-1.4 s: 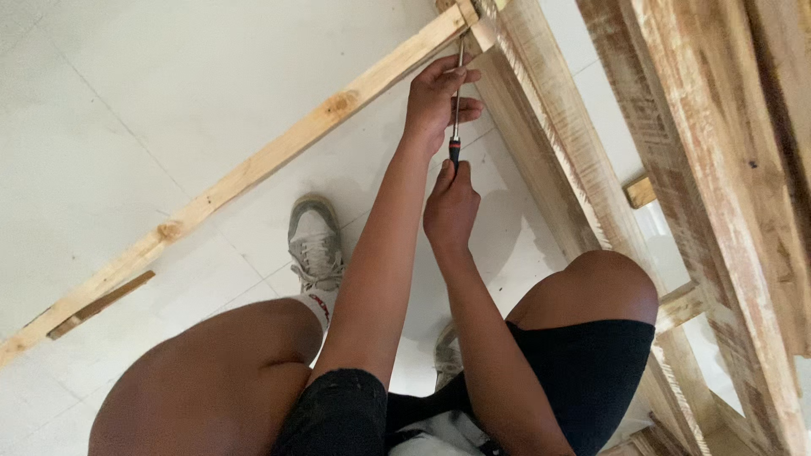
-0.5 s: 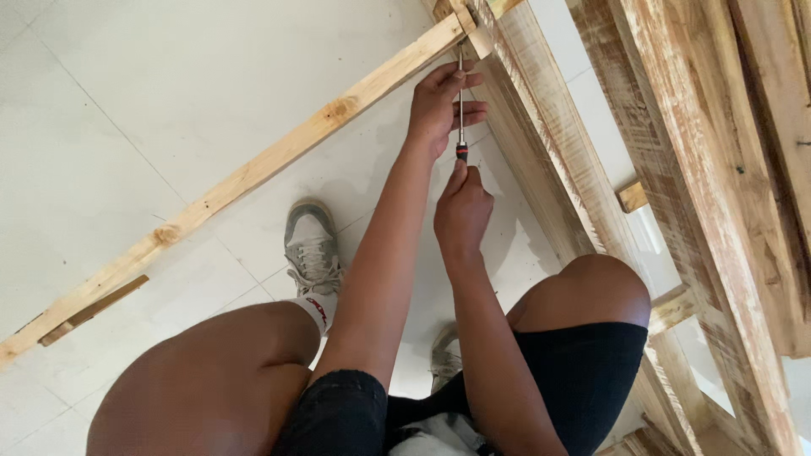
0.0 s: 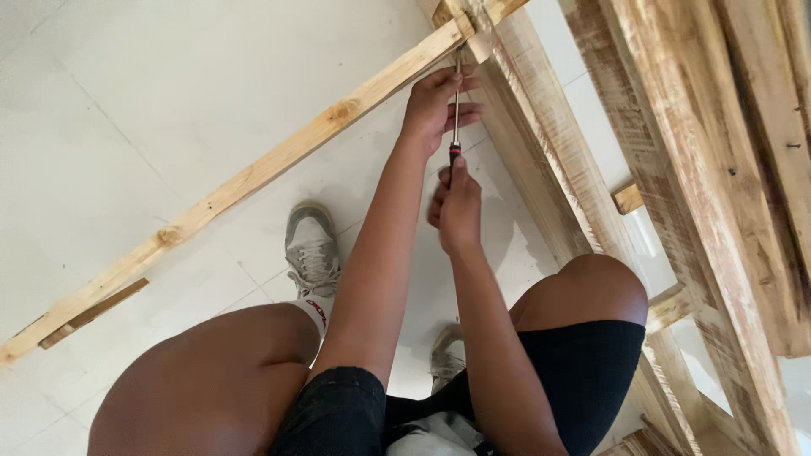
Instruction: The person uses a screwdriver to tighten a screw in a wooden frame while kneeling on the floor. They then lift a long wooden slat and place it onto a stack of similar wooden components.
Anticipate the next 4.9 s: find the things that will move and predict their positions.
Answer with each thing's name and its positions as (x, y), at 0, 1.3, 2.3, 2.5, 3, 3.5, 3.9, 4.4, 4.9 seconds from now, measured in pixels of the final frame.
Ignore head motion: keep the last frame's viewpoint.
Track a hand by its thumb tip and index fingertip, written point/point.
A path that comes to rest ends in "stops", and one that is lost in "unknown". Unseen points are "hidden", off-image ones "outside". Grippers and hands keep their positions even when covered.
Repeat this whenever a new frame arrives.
screwdriver with red and black handle: (456, 137) (471, 129) (464, 133) (464, 132) (467, 139) (465, 135) (464, 141) (464, 138) (471, 140)
left hand: (458, 75)/(472, 69) (464, 70)/(474, 86) (459, 71)/(469, 80) (459, 69)/(469, 80) (465, 75)/(478, 81) (463, 72)/(471, 76) (464, 77)/(475, 82) stops
right hand: (463, 159)/(446, 185) (486, 144)/(476, 147) (474, 150)/(464, 154) (472, 145)/(467, 165) (470, 152)/(459, 175) (472, 142)/(463, 159) (458, 156)/(456, 175) (472, 154)/(467, 170) (470, 159)/(465, 187)

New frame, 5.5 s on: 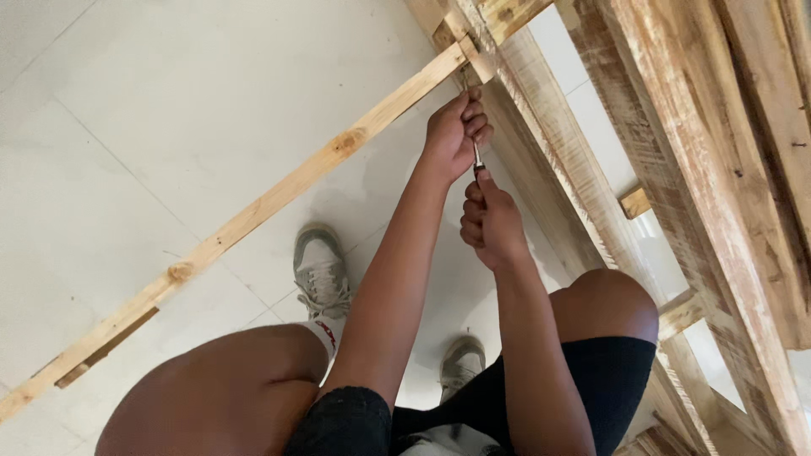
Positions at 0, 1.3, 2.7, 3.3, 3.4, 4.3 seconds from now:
right hand: (483, 169)/(482, 202) (479, 175)/(473, 194) (491, 163)/(485, 184) (478, 157)/(477, 186) (480, 164)/(478, 194) (477, 182)/(466, 193)

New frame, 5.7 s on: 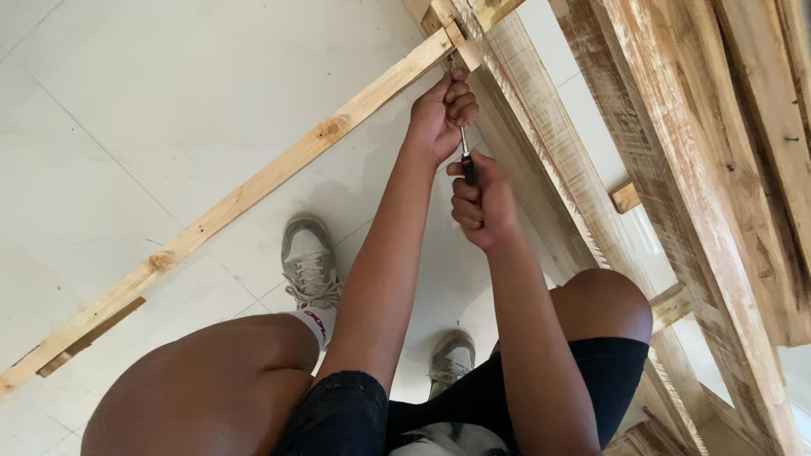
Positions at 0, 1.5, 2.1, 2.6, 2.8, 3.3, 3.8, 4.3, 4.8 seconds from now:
right hand: (472, 152)/(453, 171) (473, 167)/(471, 192) (460, 163)/(455, 194) (474, 168)/(477, 192) (474, 170)/(464, 195) (469, 159)/(468, 185) (469, 164)/(471, 191) (470, 166)/(465, 193) (477, 164)/(476, 183)

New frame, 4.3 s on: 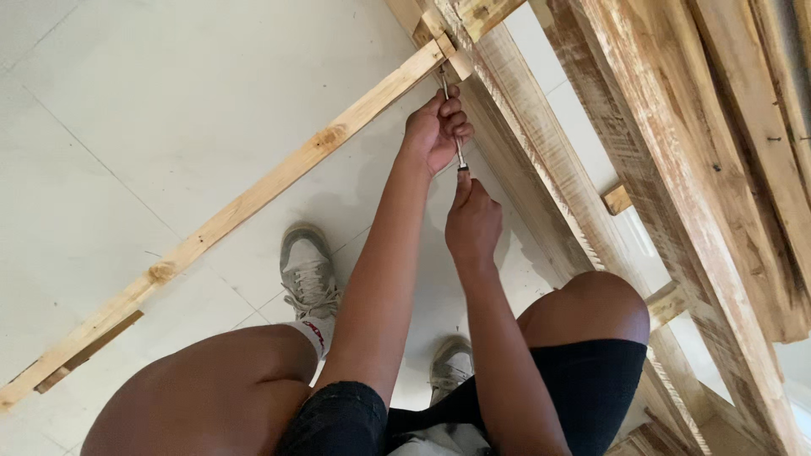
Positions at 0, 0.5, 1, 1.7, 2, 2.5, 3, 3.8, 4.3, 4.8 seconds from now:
screwdriver with red and black handle: (459, 155) (472, 149) (452, 151) (457, 148) (462, 147) (458, 151) (458, 151) (459, 149) (461, 150) (441, 151)
left hand: (445, 85)/(455, 87) (447, 83)/(455, 88) (442, 83)/(455, 87) (443, 87)/(454, 88) (444, 88)/(457, 88) (443, 89)/(455, 89) (439, 86)/(456, 85) (443, 84)/(450, 85) (445, 85)/(453, 86) (437, 87)/(437, 89)
right hand: (465, 173)/(461, 199) (472, 171)/(472, 189) (463, 165)/(458, 188) (469, 165)/(466, 193) (465, 169)/(460, 200) (462, 170)/(459, 202) (468, 162)/(470, 186) (468, 163)/(465, 189) (463, 170)/(462, 200) (452, 161)/(449, 186)

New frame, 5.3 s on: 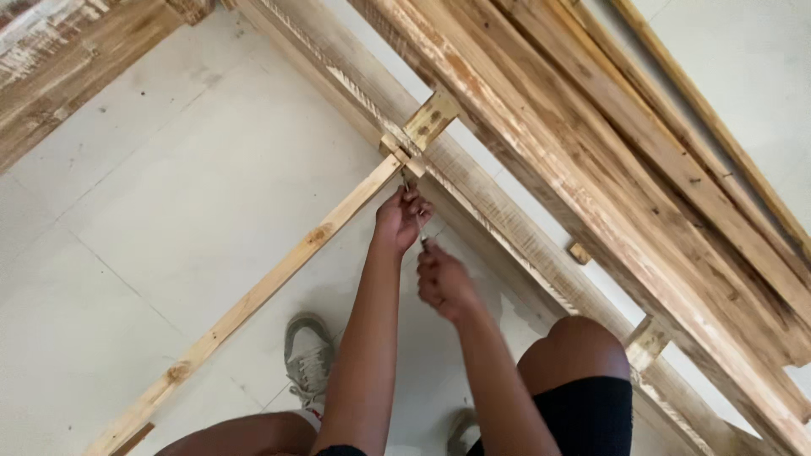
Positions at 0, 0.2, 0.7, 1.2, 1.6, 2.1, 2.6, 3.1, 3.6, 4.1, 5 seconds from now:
screwdriver with red and black handle: (422, 236) (424, 232) (424, 236) (428, 231) (438, 241) (440, 249) (425, 244) (425, 248) (419, 263) (383, 286) (383, 286)
long pale wooden slat with support leg: (251, 300) (251, 300) (251, 300) (251, 300) (251, 300) (270, 302) (270, 300) (263, 311) (265, 317) (301, 272) (315, 257)
left hand: (405, 187)/(412, 185) (407, 184)/(416, 182) (407, 189)/(415, 188) (409, 189)/(416, 188) (389, 201)/(378, 198) (361, 215)/(346, 194) (367, 207)/(350, 191) (368, 211)/(351, 208) (373, 214)/(358, 208) (369, 209)/(355, 206) (372, 201)/(360, 191)
right hand: (430, 243)/(428, 264) (435, 239)/(437, 258) (431, 245)/(431, 270) (430, 249)/(436, 276) (444, 259)/(436, 281) (449, 266)/(439, 290) (435, 258)/(424, 281) (438, 265)/(425, 287) (428, 275)/(422, 297) (456, 218)/(472, 204) (456, 215)/(468, 209)

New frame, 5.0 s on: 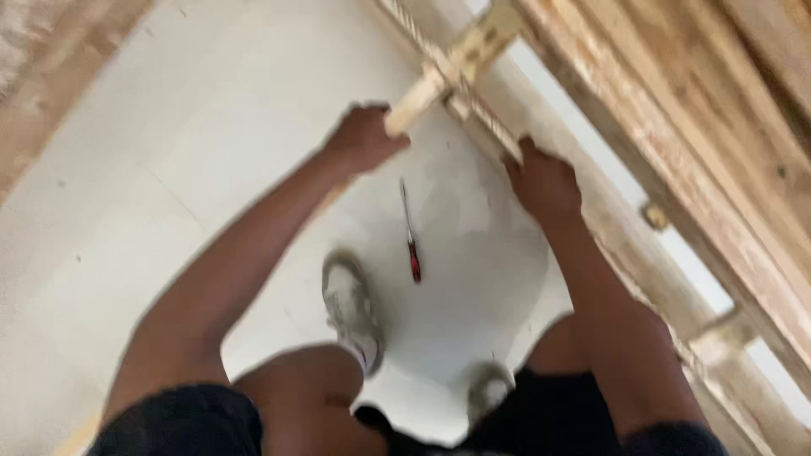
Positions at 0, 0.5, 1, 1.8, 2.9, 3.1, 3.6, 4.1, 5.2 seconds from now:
long pale wooden slat with support leg: (324, 205) (138, 352) (188, 327) outside hidden hidden hidden hidden hidden
left hand: (405, 138)/(394, 125) (418, 134)/(397, 125) (347, 164)/(308, 130) outside unknown
right hand: (506, 157)/(522, 149) (386, 191)/(415, 161) (366, 153)/(370, 136) outside/(787, 103) unknown

